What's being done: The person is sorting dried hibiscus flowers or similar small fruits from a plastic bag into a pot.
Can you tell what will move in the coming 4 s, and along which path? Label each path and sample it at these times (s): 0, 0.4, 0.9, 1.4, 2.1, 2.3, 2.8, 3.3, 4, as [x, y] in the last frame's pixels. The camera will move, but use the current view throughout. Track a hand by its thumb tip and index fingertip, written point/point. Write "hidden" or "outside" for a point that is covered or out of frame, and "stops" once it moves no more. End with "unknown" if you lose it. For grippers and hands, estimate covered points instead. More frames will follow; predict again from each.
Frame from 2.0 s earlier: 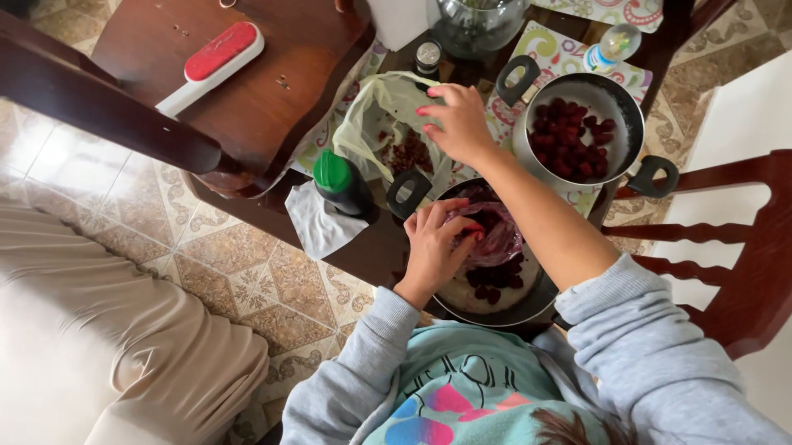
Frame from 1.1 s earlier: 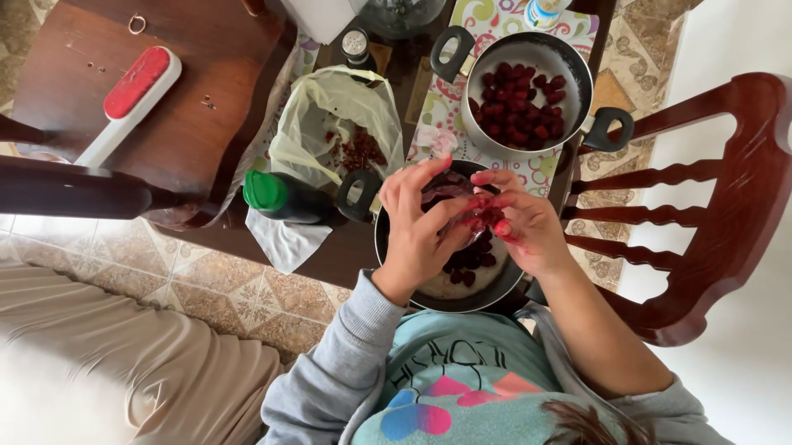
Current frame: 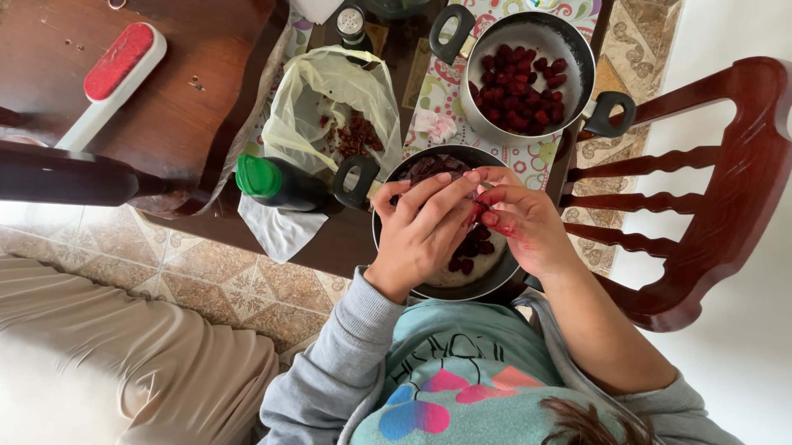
dark red berry: [480, 209] [481, 205] [543, 110] hidden hidden hidden hidden hidden hidden
dark red berry: hidden hidden hidden hidden hidden hidden [450, 195] [455, 204] [462, 211]
left hand: [471, 216]/[471, 202] [449, 207]/[446, 189] [348, 132]/[340, 121] [349, 129]/[345, 120] [352, 156]/[344, 109] [353, 155]/[343, 116] [422, 203]/[424, 188] [448, 211]/[444, 196] [450, 215]/[449, 203]
right hand: [489, 218]/[481, 206] [492, 213]/[481, 195] [539, 121]/[548, 112] [522, 135]/[538, 110] [422, 218]/[424, 208] [422, 207]/[429, 203] [452, 209]/[454, 184] [467, 213]/[462, 191] [465, 221]/[474, 203]

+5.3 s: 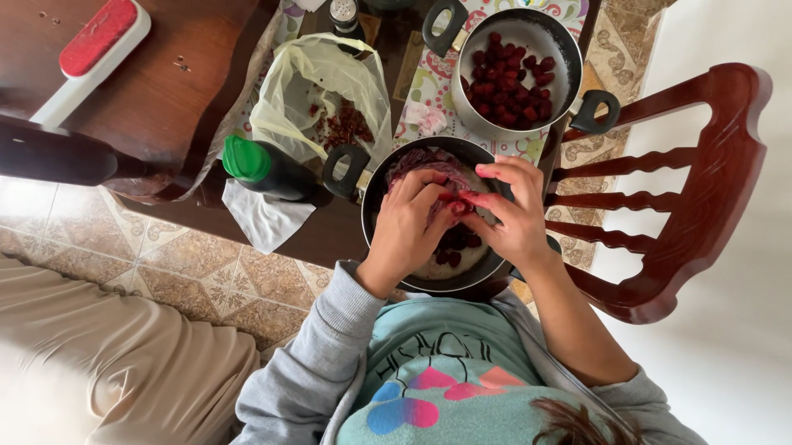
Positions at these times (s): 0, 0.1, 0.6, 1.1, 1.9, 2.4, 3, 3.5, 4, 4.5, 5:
dark red berry: [459, 205] [458, 205] [458, 204] [453, 211] [459, 203] [466, 204] [485, 214] [485, 215] [482, 219] stops
left hand: [452, 212]/[445, 194] [448, 210]/[445, 194] [442, 211]/[448, 194] [445, 222]/[439, 205] [449, 210]/[443, 198] [456, 214]/[455, 190] [463, 230]/[462, 206] [468, 229]/[473, 208] stops
right hand: [460, 213]/[471, 199] [462, 214]/[474, 199] [462, 218]/[471, 199] [461, 220]/[464, 208] [462, 204]/[476, 204] [463, 213]/[476, 198] [484, 237]/[484, 201] [484, 236]/[487, 203] [482, 236]/[489, 208] [486, 237]/[481, 218] [481, 235]/[479, 220]

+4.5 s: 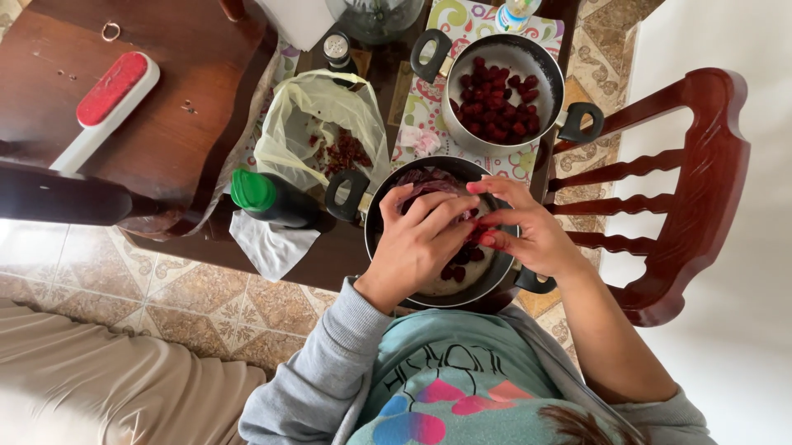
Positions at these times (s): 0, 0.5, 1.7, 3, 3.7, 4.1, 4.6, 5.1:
dark red berry: [479, 231] [473, 231] [467, 234] [470, 229] [476, 225] [481, 224] [468, 215] [446, 191]
left hand: [462, 240]/[468, 224] [460, 240]/[465, 221] [457, 245]/[460, 227] [456, 236]/[461, 217] [446, 231]/[445, 207] [390, 174]/[384, 167] [334, 141]/[334, 136] [349, 142]/[350, 137]
right hand: [481, 248]/[474, 230] [476, 246]/[473, 232] [470, 247]/[467, 236] [468, 239]/[464, 227] [482, 240]/[471, 220] [490, 237]/[473, 220] [480, 227]/[461, 207] [450, 206]/[442, 182]

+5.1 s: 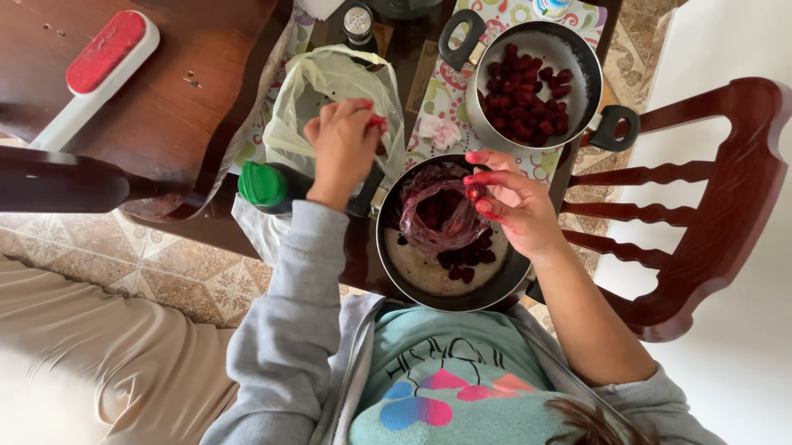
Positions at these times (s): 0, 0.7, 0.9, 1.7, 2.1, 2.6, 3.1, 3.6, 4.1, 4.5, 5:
dark red berry: [476, 193] [493, 198] [492, 203] [478, 209] [483, 206] [503, 216] [519, 189] hidden hidden hidden hidden
left hand: [374, 128]/[375, 123] [477, 204]/[475, 188] [479, 208]/[474, 189] [457, 214]/[461, 201] [467, 215]/[463, 199] [468, 220]/[477, 207] [363, 112]/[371, 116] [341, 121]/[337, 121] [344, 135]/[346, 120] [339, 142]/[342, 108] [368, 149]/[351, 111]
right hand: [479, 209]/[472, 182] [483, 215]/[498, 187] [482, 219]/[496, 192] [473, 218]/[485, 202] [479, 218]/[490, 193] [492, 229]/[502, 204] [522, 205]/[516, 183] [526, 130]/[548, 99] [490, 196]/[493, 176] [446, 227]/[445, 211] [435, 231]/[438, 224]

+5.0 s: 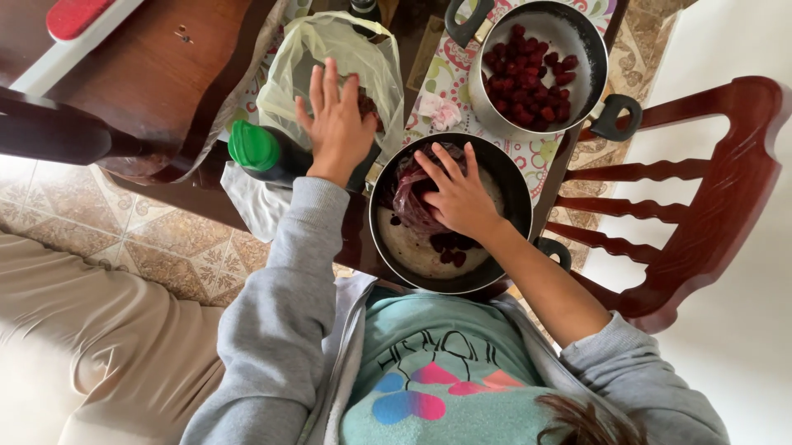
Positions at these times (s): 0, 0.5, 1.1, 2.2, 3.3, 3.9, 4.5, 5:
red-stained plastic bag of berries: [424, 193] [424, 193] [424, 193] [424, 193] [424, 193] [424, 193] [427, 205] [416, 207]
left hand: [369, 120]/[353, 79] [455, 183]/[454, 150] [478, 205]/[478, 177] [477, 199]/[475, 178] [339, 84]/[335, 73] [414, 167]/[416, 155] [408, 213]/[402, 213] [404, 220]/[397, 220]
right hand: [433, 209]/[436, 203] [522, 182]/[491, 154] [505, 199]/[479, 162] [522, 198]/[509, 174] [537, 94]/[560, 62] [437, 209]/[440, 204] [437, 214]/[446, 200] [426, 210]/[422, 198]

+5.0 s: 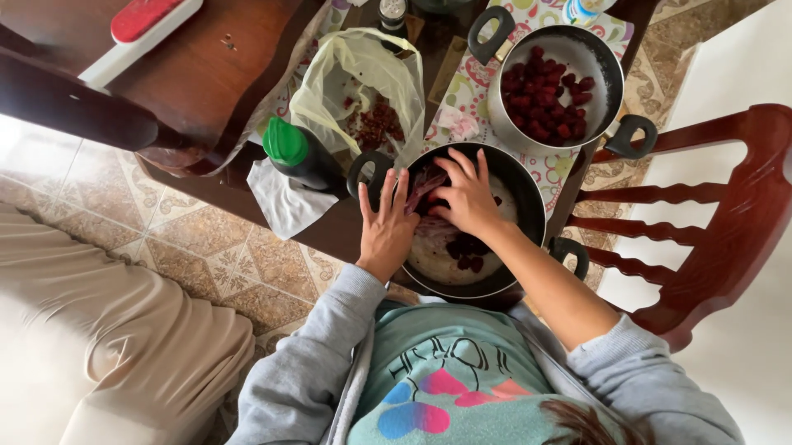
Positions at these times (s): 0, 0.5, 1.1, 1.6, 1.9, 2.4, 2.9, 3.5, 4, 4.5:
red-stained plastic bag of berries: [429, 200] [423, 202] [421, 201] [422, 201] [423, 203] [423, 202] [450, 184] stops
left hand: [415, 222]/[407, 221] [413, 219]/[405, 222] [412, 218]/[410, 213] [409, 228]/[412, 221] [408, 229]/[414, 214] [410, 228]/[418, 202] [459, 226]/[458, 203] [457, 230]/[464, 212] [454, 226]/[457, 208] [447, 223]/[448, 204]
right hand: [436, 214]/[433, 201] [436, 207]/[427, 195] [433, 205]/[431, 189] [430, 212]/[430, 197] [435, 218]/[429, 198] [433, 210]/[434, 195] [469, 228]/[469, 212] [485, 222]/[472, 215] [477, 225]/[456, 210] [480, 227]/[476, 213]

